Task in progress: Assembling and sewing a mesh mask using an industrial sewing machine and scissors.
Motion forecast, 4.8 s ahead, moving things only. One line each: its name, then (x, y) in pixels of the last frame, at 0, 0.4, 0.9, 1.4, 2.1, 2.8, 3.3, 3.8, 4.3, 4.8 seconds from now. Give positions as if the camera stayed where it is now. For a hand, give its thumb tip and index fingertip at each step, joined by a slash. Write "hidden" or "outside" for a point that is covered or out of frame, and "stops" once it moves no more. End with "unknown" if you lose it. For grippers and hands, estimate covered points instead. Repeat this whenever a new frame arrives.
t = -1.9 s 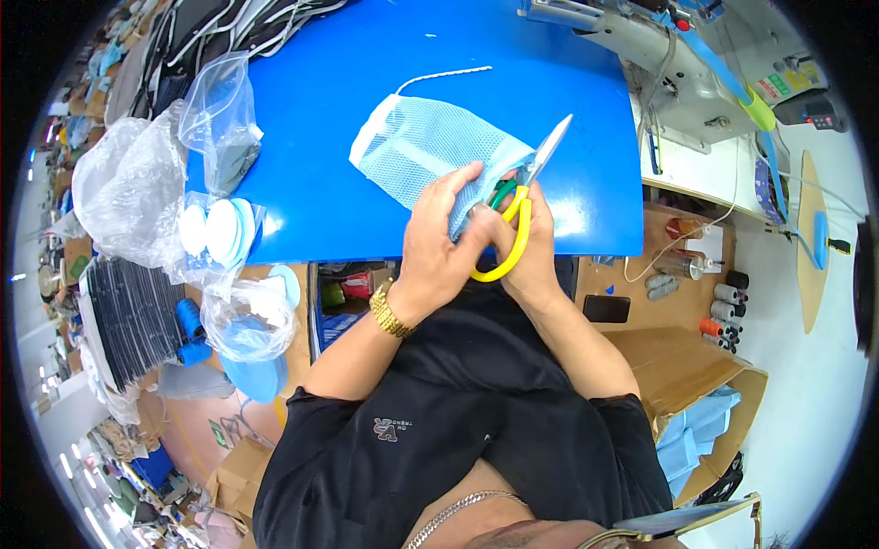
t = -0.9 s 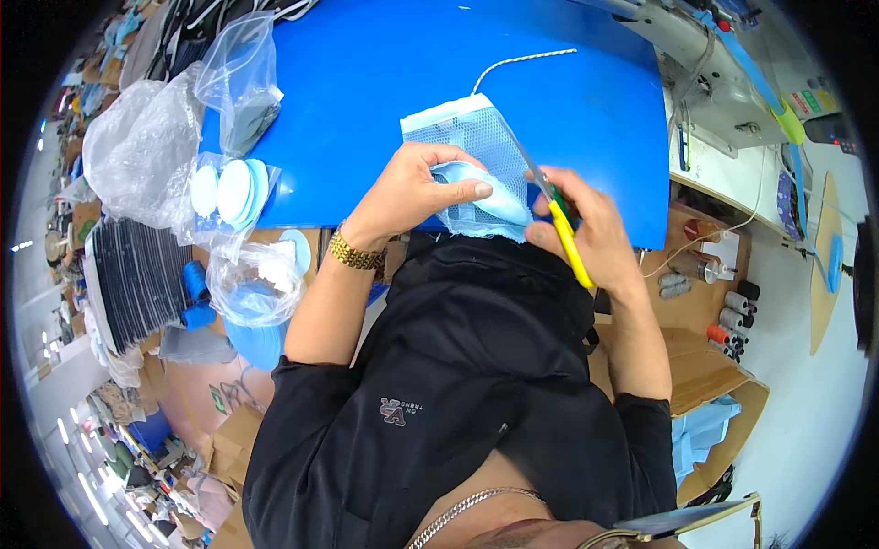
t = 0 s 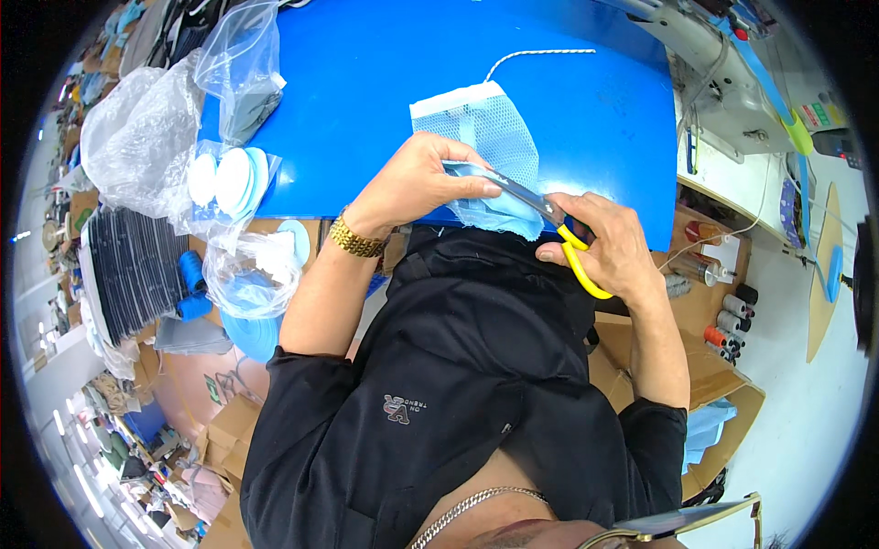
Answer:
light blue mesh pouch with drawstring: (483, 154) (484, 156) (484, 142) (484, 132) (461, 140) (473, 133) (486, 118) (486, 120) (491, 122) (484, 117)
scissors with yellow and green handles: (560, 226) (562, 230) (615, 165) (645, 104) stops
round light blue fabric disc: (205, 180) (205, 180) (205, 180) (205, 180) (205, 180) (205, 180) (205, 180) (214, 176) (211, 138) (371, 116)
left hand: (495, 192)/(492, 183) (498, 193)/(496, 185) (493, 166)/(498, 170) (490, 133)/(502, 136) (467, 224)/(465, 212) (402, 194)/(397, 174) (204, 182)/(201, 184) (225, 176)/(207, 186) (213, 134)/(221, 129) (370, 106)/(378, 99)
right hand: (543, 259)/(554, 197) (543, 259)/(555, 205) (599, 183)/(623, 147) (529, 174)/(527, 151) (495, 214)/(490, 204) (494, 201)/(491, 189) (503, 182)/(499, 173) (502, 187)/(501, 176) (505, 189)/(506, 177) (498, 182)/(496, 168)

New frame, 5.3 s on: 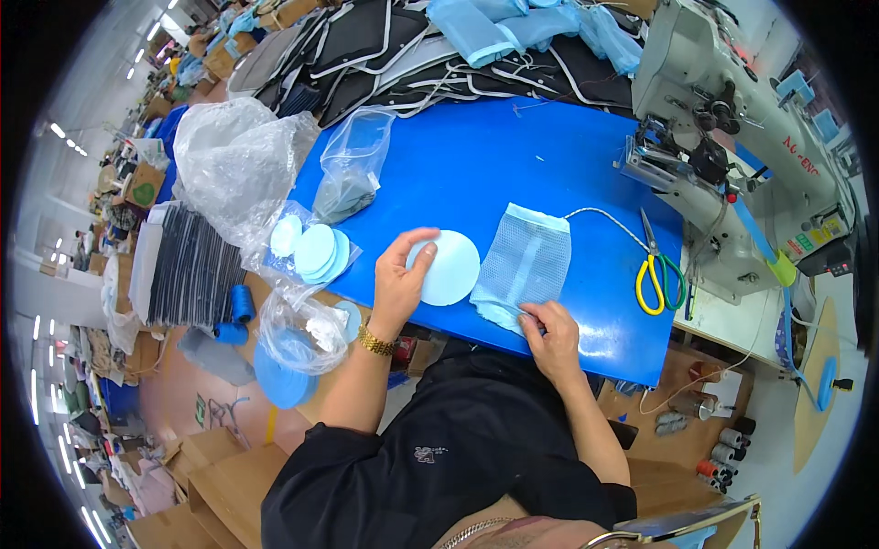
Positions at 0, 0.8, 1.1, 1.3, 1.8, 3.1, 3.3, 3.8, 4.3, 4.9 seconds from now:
light blue mesh pouch with drawstring: (523, 265) (528, 264) (530, 262) (530, 264) (528, 265) (517, 270) (517, 271) (517, 269) (521, 275) (531, 327)
round light blue fabric disc: (444, 268) (464, 266) (469, 295) (469, 300) (496, 314) (500, 330) (502, 331) (506, 335) (505, 345) (480, 305)
left hand: (436, 249)/(437, 232) (450, 259)/(460, 267) (462, 276)/(466, 280) (464, 282)/(464, 287) (500, 320)/(501, 311) (508, 310)/(503, 305) (506, 309)/(502, 307) (507, 306)/(500, 304) (510, 310)/(501, 293) (496, 252)/(498, 248)
right hand: (522, 320)/(525, 310) (525, 317)/(527, 309) (524, 320)/(526, 312) (525, 320)/(528, 312) (533, 313)/(533, 308) (521, 331)/(531, 327) (523, 327)/(534, 324) (524, 322)/(540, 326) (530, 324)/(532, 315) (522, 292)/(526, 289)

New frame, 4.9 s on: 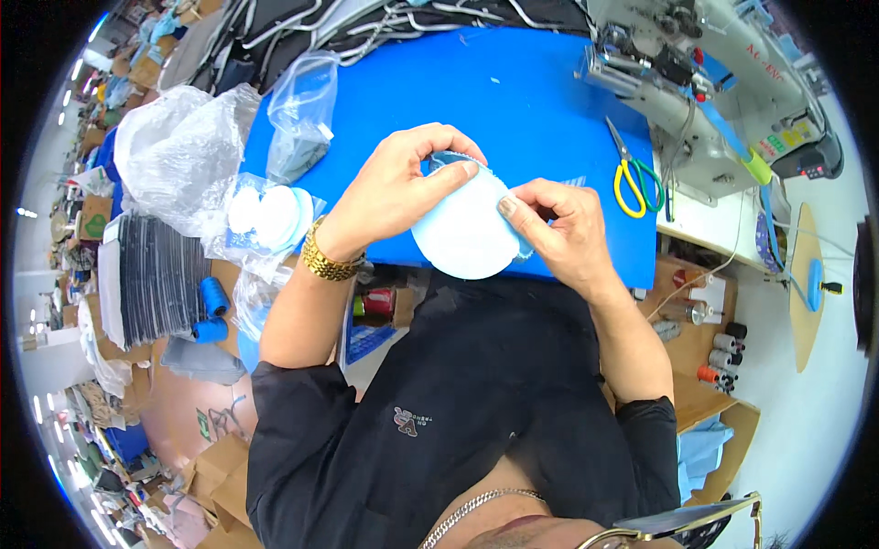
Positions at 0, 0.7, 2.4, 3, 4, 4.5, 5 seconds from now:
light blue mesh pouch with drawstring: (522, 240) (542, 155) (542, 122) (544, 113) (539, 100) stops
round light blue fabric disc: (466, 224) (516, 114) (559, 92) (563, 86) (555, 79) (558, 80) (575, 84)
left hand: (472, 167)/(472, 165) (532, 82)/(525, 82) (570, 68)/(575, 59) (580, 65)/(584, 56) (565, 51)/(571, 44) (569, 53)/(576, 45) (570, 51)/(567, 44)
right hand: (505, 206)/(508, 204) (548, 119)/(543, 122) (579, 102)/(577, 97) (585, 95)/(587, 95) (580, 85)/(581, 91) (581, 85)/(584, 93) (593, 98)/(598, 100)

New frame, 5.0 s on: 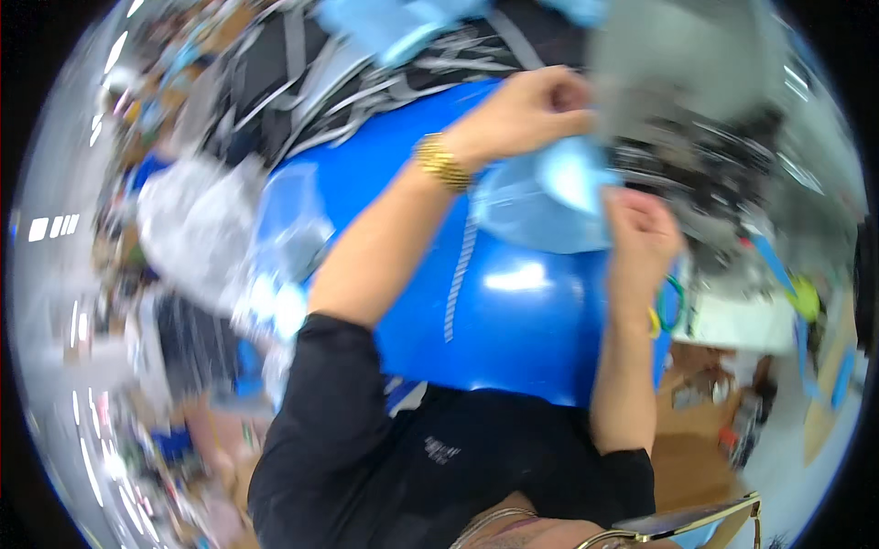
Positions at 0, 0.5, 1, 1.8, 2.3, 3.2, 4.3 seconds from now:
light blue mesh pouch with drawstring: (529, 206) (583, 154) (580, 147) (587, 138) (583, 138) (583, 137) (542, 154)
round light blue fabric disc: (574, 173) (607, 149) (633, 131) (645, 114) (642, 120) (640, 119) (595, 169)
small white label: hidden hidden hidden hidden hidden (313, 372) (398, 298)
left hand: (566, 129)/(565, 112) (317, 349)/(321, 349) (323, 368)/(321, 362) (310, 360)/(314, 365) (305, 369)/(306, 372) (311, 377)/(309, 372) (387, 316)/(384, 300)
right hand: (597, 191)/(604, 191) (643, 164)/(638, 161) (637, 179)/(631, 177) (646, 174)/(639, 169) (644, 174)/(637, 166) (646, 174)/(637, 166) (628, 261)/(617, 251)

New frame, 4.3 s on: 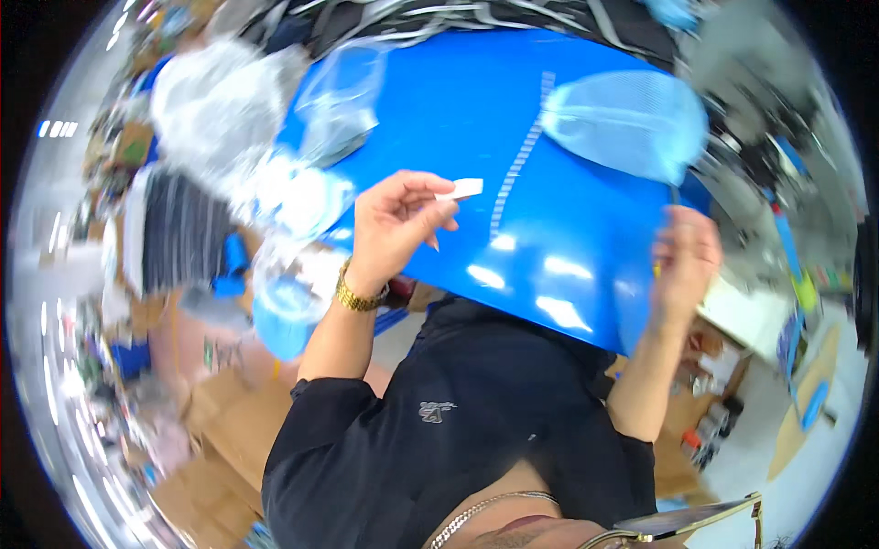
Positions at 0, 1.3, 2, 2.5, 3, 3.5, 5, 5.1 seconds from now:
light blue mesh pouch with drawstring: (621, 124) (621, 124) (614, 159) (596, 149) stops
round light blue fabric disc: (692, 135) (692, 135) (665, 144) (658, 143) (652, 138) (650, 138) (655, 144) (657, 143)
small white label: (464, 188) (699, 184) (691, 138) (670, 133) (675, 126) (674, 130) (676, 123) (679, 123)
left hand: (447, 204)/(447, 186) (682, 178)/(686, 166) (661, 140)/(657, 131) (655, 130)/(638, 136) (659, 123)/(646, 129) (660, 124)/(644, 131) (665, 125)/(653, 132) (666, 124)/(653, 131)
right hand: (686, 221)/(676, 210) (684, 180)/(675, 173) (639, 150)/(641, 156) (653, 150)/(646, 152) (648, 145)/(643, 148) (645, 145)/(642, 144) (659, 139)/(647, 143) (660, 139)/(647, 143)

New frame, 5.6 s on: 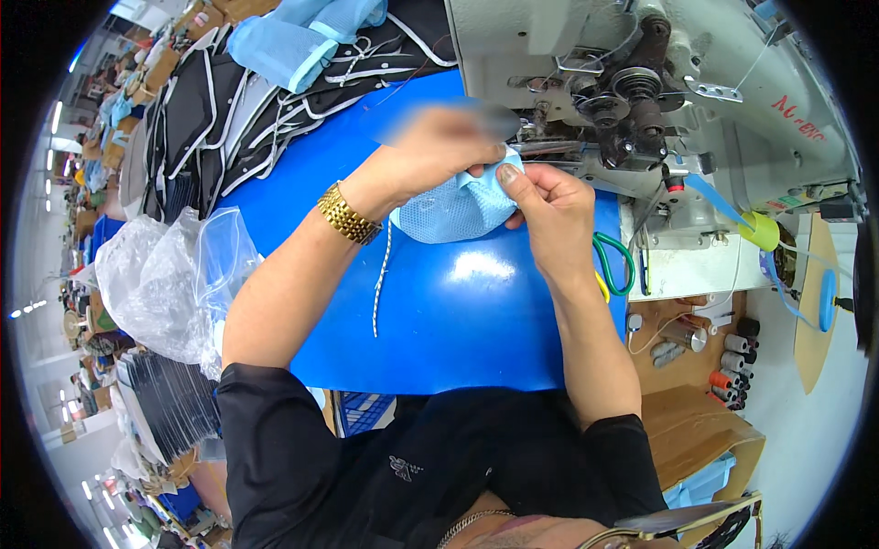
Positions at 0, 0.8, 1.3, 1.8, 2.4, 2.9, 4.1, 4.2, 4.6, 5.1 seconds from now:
light blue mesh pouch with drawstring: (450, 209) (476, 199) (474, 199) (473, 201) (484, 194) (471, 196) (475, 210) stops
round light blue fabric disc: (492, 183) (470, 141) (484, 154) (488, 160) (471, 131) (479, 151) (489, 157) (487, 151) (484, 142) (474, 137)
left hand: (499, 154)/(490, 162) (463, 201)/(486, 178) (464, 179)/(478, 162) (469, 178)/(491, 161) (479, 176)/(494, 159) (466, 175)/(488, 156) (466, 182)/(492, 162) (471, 181)/(494, 162) stops
right hand: (501, 168)/(494, 177) (504, 183)/(504, 192) (495, 198)/(511, 213) (497, 200)/(501, 206) (505, 182)/(511, 190) (507, 179)/(519, 190) (510, 198)/(508, 190) (509, 194)/(508, 187) (508, 188)/(510, 180) (506, 184)/(509, 181)

